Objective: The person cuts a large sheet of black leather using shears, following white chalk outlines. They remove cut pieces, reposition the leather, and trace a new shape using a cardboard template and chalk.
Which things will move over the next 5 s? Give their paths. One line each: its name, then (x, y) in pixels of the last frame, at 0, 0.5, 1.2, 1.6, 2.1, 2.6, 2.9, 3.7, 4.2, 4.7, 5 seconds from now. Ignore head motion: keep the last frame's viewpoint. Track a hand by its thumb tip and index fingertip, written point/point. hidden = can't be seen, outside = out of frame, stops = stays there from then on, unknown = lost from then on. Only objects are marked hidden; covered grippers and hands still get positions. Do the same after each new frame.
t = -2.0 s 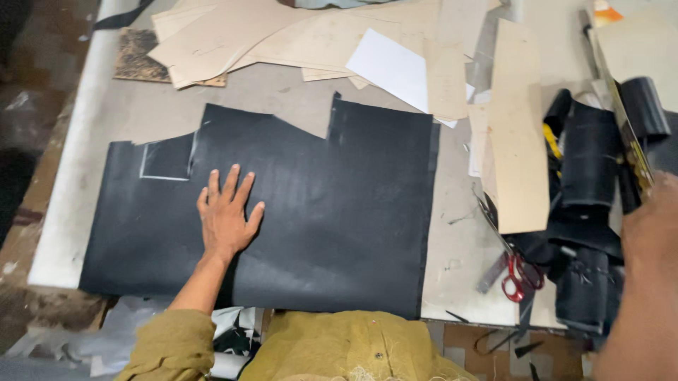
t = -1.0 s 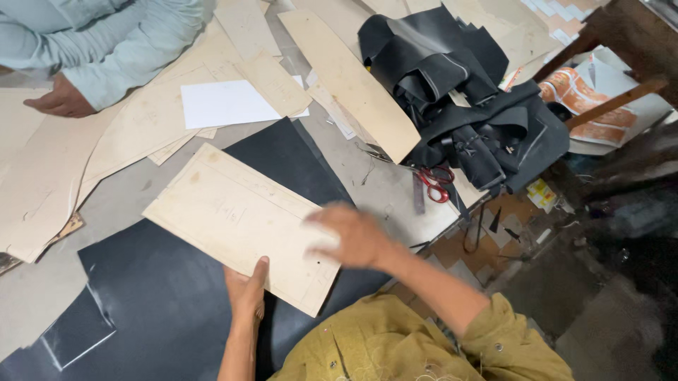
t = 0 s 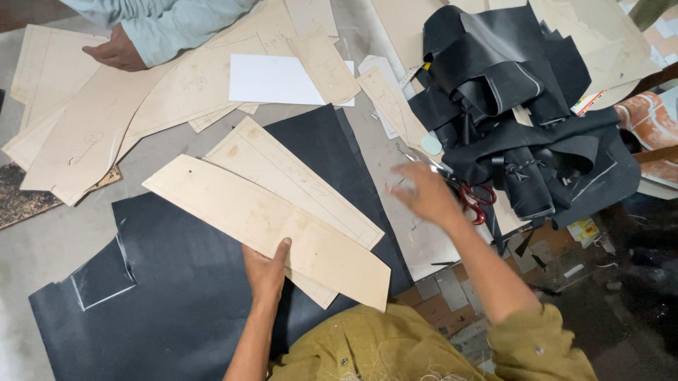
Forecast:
wide rectangular beige cardboard template: (291, 201) (298, 204) (286, 206) (293, 200) (286, 199) (288, 202) (286, 194) (378, 63) (414, 58) stops
long curved beige cardboard template: (270, 228) (278, 232) (281, 228) (280, 226) (274, 227) (272, 220) (269, 210) (347, 71) (432, 78) stops
bunch of small beige and white templates: (390, 104) (396, 102) (330, 171) (313, 251) (306, 253) (306, 245) (305, 240) (396, 119) (438, 100) stops
loose curved black leather piece: (477, 48) (477, 48) (477, 48) (477, 48) (556, 50) (458, 11) (458, 11) (458, 11) hidden hidden hidden
stack of cut black leather panels: (556, 64) (556, 64) (556, 64) (556, 64) (597, 56) (627, 50) outside hidden hidden hidden hidden
orange and white printed cardboard template: (588, 103) (588, 103) (588, 103) (588, 103) (588, 103) (588, 103) (588, 103) outside (501, 161) (259, 305) (182, 288)
left hand: (288, 240)/(259, 227) (291, 242)/(263, 230) (263, 240)/(257, 230) (289, 245)/(266, 232) (283, 243)/(262, 230) (286, 241)/(263, 231) (285, 231)/(268, 212) (397, 83)/(372, 67) (454, 215)/(430, 162) (229, 300)/(232, 285) (115, 315)/(90, 311)
right hand: (385, 196)/(391, 173) (394, 128)/(425, 99) (335, 164)/(341, 137) (469, 118)/(489, 56) (608, 39)/(591, 12) (545, 102)/(586, 49) (614, 21)/outside (590, 83)/(591, 69) (497, 223)/(509, 194) (377, 241)/(376, 216) (287, 242)/(302, 219)

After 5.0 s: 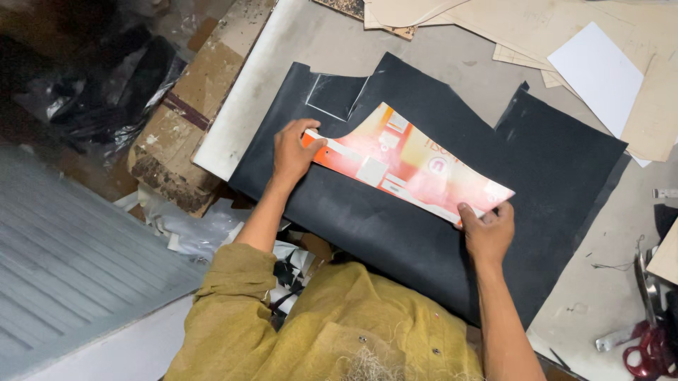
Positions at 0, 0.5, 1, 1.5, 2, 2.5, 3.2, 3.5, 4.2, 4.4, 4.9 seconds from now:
orange and white printed cardboard template: (408, 167) (406, 152) (411, 148) (409, 157) (409, 172) (404, 175) (416, 154) (410, 146) (412, 144) (412, 142) (421, 152)
large black leather sheet: (424, 190) (424, 190) (424, 190) (407, 196) (416, 192) (409, 187) (421, 189) stops
left hand: (325, 142)/(318, 125) (327, 147)/(317, 132) (332, 144)/(326, 125) (387, 95)/(389, 70) (369, 126)/(374, 116) (369, 136)/(371, 125) (358, 182)/(364, 158) (355, 188)/(360, 157) (358, 189)/(365, 155) (359, 191)/(364, 157) (369, 200)/(374, 165)
right hand: (464, 205)/(489, 200) (468, 181)/(504, 176) (472, 180)/(503, 179) (475, 180)/(507, 179) (476, 182)/(507, 180) (477, 182)/(505, 180) (480, 186)/(501, 185) (473, 175)/(497, 171) (480, 172)/(502, 169) (482, 169)/(505, 166) (494, 210)/(528, 192)

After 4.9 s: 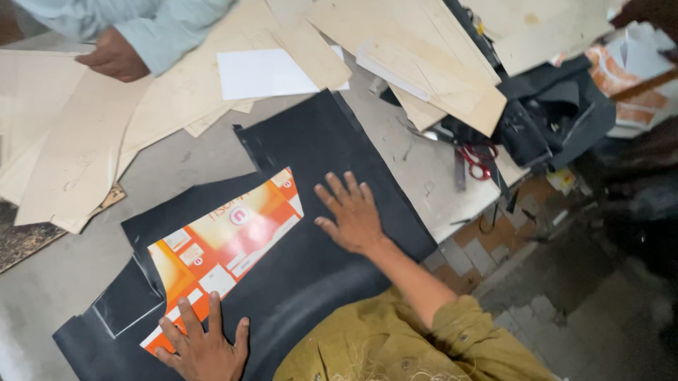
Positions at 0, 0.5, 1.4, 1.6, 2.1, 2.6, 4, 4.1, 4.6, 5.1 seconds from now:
orange and white printed cardboard template: (220, 246) (220, 246) (220, 246) (220, 246) (220, 246) (220, 246) (220, 246) (220, 246) (222, 269) (219, 273)
pale round tailor's chalk: hidden hidden (420, 133) (433, 115) (273, 289) (162, 378) (308, 217) (314, 213) (310, 211) (310, 219)
left hand: (243, 325)/(212, 300) (247, 329)/(219, 305) (232, 326)/(203, 301) (235, 322)/(207, 298) (195, 329)/(201, 308) (176, 317)/(195, 304) (182, 324)/(203, 287) (198, 327)/(202, 290) (233, 310)/(199, 296) (230, 314)/(189, 299)
right hand: (321, 224)/(322, 189) (446, 178)/(442, 163) (416, 138)/(426, 124) (430, 120)/(438, 117) (280, 289)/(274, 271) (183, 373)/outside (311, 221)/(304, 208) (316, 212)/(311, 203) (294, 220)/(292, 198) (295, 232)/(289, 202)

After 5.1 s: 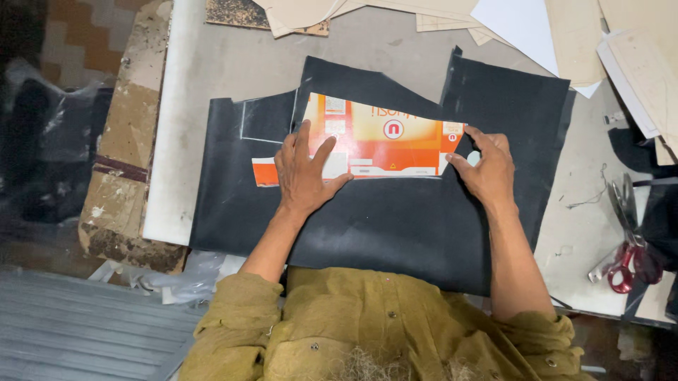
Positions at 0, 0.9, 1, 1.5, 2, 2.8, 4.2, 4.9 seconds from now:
orange and white printed cardboard template: (363, 141) (365, 138) (365, 137) (371, 136) (370, 126) (366, 114) (356, 130) (355, 121)
pale round tailor's chalk: (474, 158) (474, 159) (474, 159) (449, 122) (449, 126) (467, 124) (464, 130) (479, 116)
large black leather sheet: (376, 182) (376, 182) (376, 182) (376, 182) (381, 168) (358, 167) stops
left hand: (349, 179)/(333, 141) (349, 176)/(336, 138) (349, 174)/(336, 137) (354, 127)/(348, 111) (353, 117)/(377, 82) (341, 112)/(354, 64) (357, 135)/(351, 107) (290, 162)/(271, 140)
right hand: (449, 159)/(468, 129) (451, 158)/(469, 131) (452, 157)/(469, 131) (434, 120)/(438, 100) (437, 113)/(438, 106) (444, 120)/(460, 102) (440, 129)/(457, 108) (453, 120)/(470, 98)

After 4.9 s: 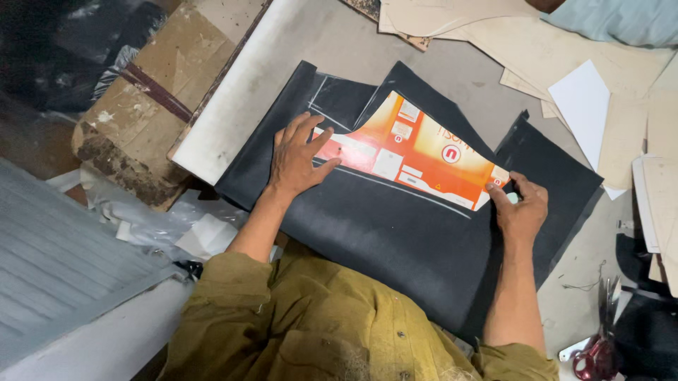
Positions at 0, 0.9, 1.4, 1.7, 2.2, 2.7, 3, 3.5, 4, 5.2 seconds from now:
orange and white printed cardboard template: (422, 157) (435, 150) (438, 154) (423, 154) (423, 154) (423, 154) (423, 154) (423, 154) (433, 159) (425, 164)
pale round tailor's chalk: (513, 198) (525, 193) (514, 168) (348, 70) (428, 109) (402, 95) (413, 110) (509, 178) (555, 211) (526, 211)
left hand: (338, 164)/(331, 135) (356, 161)/(370, 148) (397, 169)/(414, 149) (393, 171)/(422, 150) (384, 188)/(419, 162) (384, 190)/(421, 164) (381, 191)/(423, 167) (385, 189)/(427, 167) (386, 182)/(406, 159) (338, 180)/(336, 151)
right hand: (490, 191)/(511, 180) (502, 183)/(523, 170) (488, 161)/(520, 134) (335, 96)/(344, 60) (425, 115)/(436, 97) (406, 107)/(409, 94) (421, 129)/(421, 116) (522, 188)/(519, 177) (535, 201)/(544, 199) (500, 196)/(519, 184)

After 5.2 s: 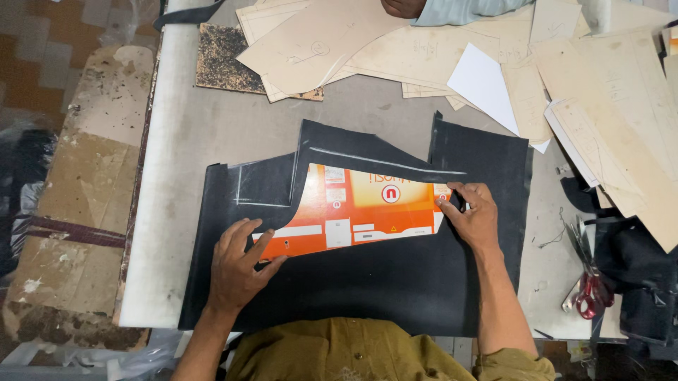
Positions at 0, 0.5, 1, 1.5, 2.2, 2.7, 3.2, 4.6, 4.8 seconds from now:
orange and white printed cardboard template: (358, 210) (357, 208) (354, 210) (354, 201) (336, 213) (345, 206) (344, 204) (354, 202) (352, 202)
pale round tailor's chalk: (466, 206) (459, 201) (448, 191) (445, 193) (442, 195) (456, 193) (456, 197) stops
large black leather sheet: (360, 238) (360, 238) (360, 238) (360, 238) (360, 238) (360, 238) (360, 238) (349, 229) (342, 227)
left hand: (285, 257)/(271, 232) (282, 259)/(271, 233) (279, 249)/(282, 233) (337, 249)/(317, 219) (321, 271)/(304, 235) (320, 277)/(309, 237) (320, 272)/(310, 235) (262, 179)/(254, 166) (263, 217)/(250, 193)
right hand: (440, 201)/(450, 184) (436, 199)/(446, 181) (435, 193)/(443, 174) (428, 191)/(438, 165) (421, 202)/(431, 179) (429, 203)/(443, 184) stops

